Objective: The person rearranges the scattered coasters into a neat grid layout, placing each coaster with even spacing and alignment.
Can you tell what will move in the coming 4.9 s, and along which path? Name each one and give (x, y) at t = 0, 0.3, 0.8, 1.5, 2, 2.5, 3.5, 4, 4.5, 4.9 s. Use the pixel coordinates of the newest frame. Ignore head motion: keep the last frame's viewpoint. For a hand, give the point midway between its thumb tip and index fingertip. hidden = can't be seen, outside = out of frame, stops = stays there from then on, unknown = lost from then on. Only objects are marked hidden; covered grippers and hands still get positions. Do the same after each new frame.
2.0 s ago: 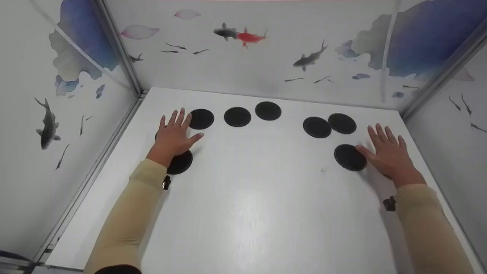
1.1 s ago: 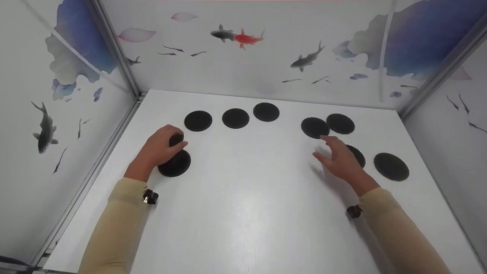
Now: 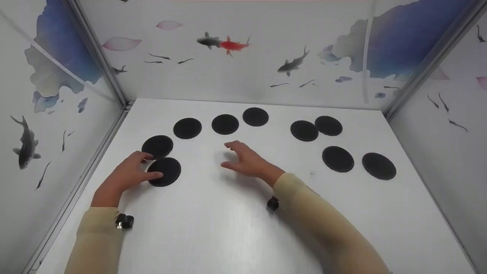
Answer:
black round coaster: (164, 172) (164, 172) (164, 172) (164, 172) (164, 172) (164, 172) (165, 171) (168, 170) (178, 164) (188, 160)
left hand: (162, 167) (162, 170) (165, 172) (166, 174) (167, 175) (166, 175) (168, 175) (171, 173) (179, 167) (190, 163)
right hand: (228, 155) (211, 157) (190, 165) (183, 169) (178, 173) (174, 174) (173, 174) (175, 171) (186, 164) (196, 160)

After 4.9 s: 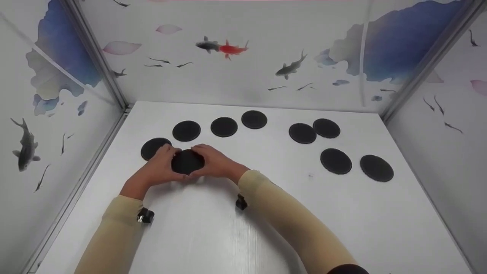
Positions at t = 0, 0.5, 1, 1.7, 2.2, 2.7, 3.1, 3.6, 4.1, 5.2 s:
black round coaster: (187, 162) (195, 156) (204, 153) (217, 150) (220, 148) (222, 147) (223, 147) (224, 152) stops
left hand: (189, 165) (197, 159) (206, 155) (217, 152) (220, 150) (223, 148) (223, 148) (224, 154) (226, 157) (226, 159)
right hand: (195, 162) (203, 157) (212, 153) (223, 151) (227, 149) (229, 147) (230, 148) (230, 154) (229, 158) (229, 158)

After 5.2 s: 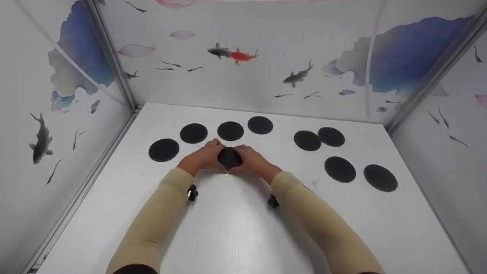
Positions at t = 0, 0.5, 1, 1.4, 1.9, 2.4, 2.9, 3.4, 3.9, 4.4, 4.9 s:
left hand: (231, 162) (231, 162) (230, 162) (238, 155) (268, 159) (300, 160) (324, 166) (334, 168) (334, 168) (332, 167) (340, 171)
right hand: (235, 162) (235, 162) (236, 160) (249, 153) (286, 154) (325, 159) (346, 166) (352, 169) (350, 170) stops

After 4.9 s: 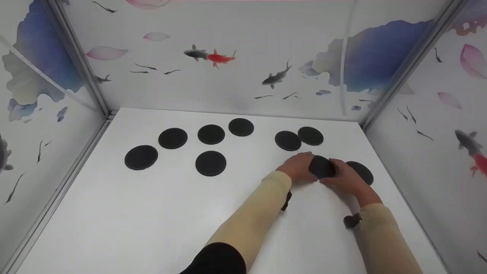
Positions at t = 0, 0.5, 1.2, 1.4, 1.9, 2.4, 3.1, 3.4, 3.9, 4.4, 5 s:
black round coaster: (321, 167) (322, 168) (322, 165) (320, 164) (312, 161) (305, 161) (292, 159) (285, 159) (277, 159) (267, 158) (255, 159)
left hand: (320, 169) (320, 171) (320, 169) (318, 167) (310, 163) (303, 162) (290, 161) (283, 162) (276, 160) (266, 160) (253, 161)
right hand: (327, 170) (327, 170) (328, 167) (327, 166) (319, 163) (313, 163) (298, 161) (292, 161) (284, 160) (274, 160) (263, 160)

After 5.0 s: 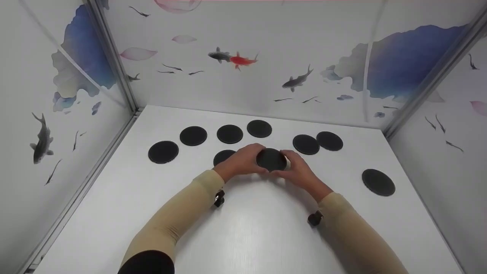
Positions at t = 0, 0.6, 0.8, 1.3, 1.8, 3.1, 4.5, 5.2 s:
black round coaster: (272, 160) (263, 160) (261, 160) (258, 161) stops
left hand: (270, 162) (262, 163) (260, 163) (258, 163) (257, 165) (257, 168) (257, 168) (260, 163)
right hand: (279, 162) (270, 163) (269, 163) (266, 163) (264, 166) (263, 168) (264, 168) (270, 163)

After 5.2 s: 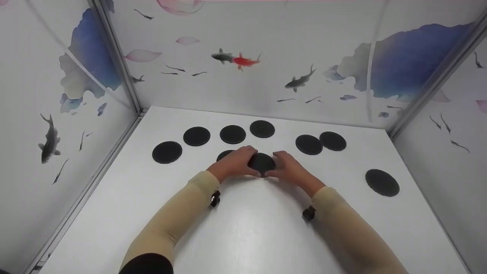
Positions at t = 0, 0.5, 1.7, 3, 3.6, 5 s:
left hand: (262, 163) (266, 160) (236, 170) (235, 175) (235, 174) unknown
right hand: (273, 163) (284, 161) (295, 161) (310, 151) (311, 144) (309, 145)

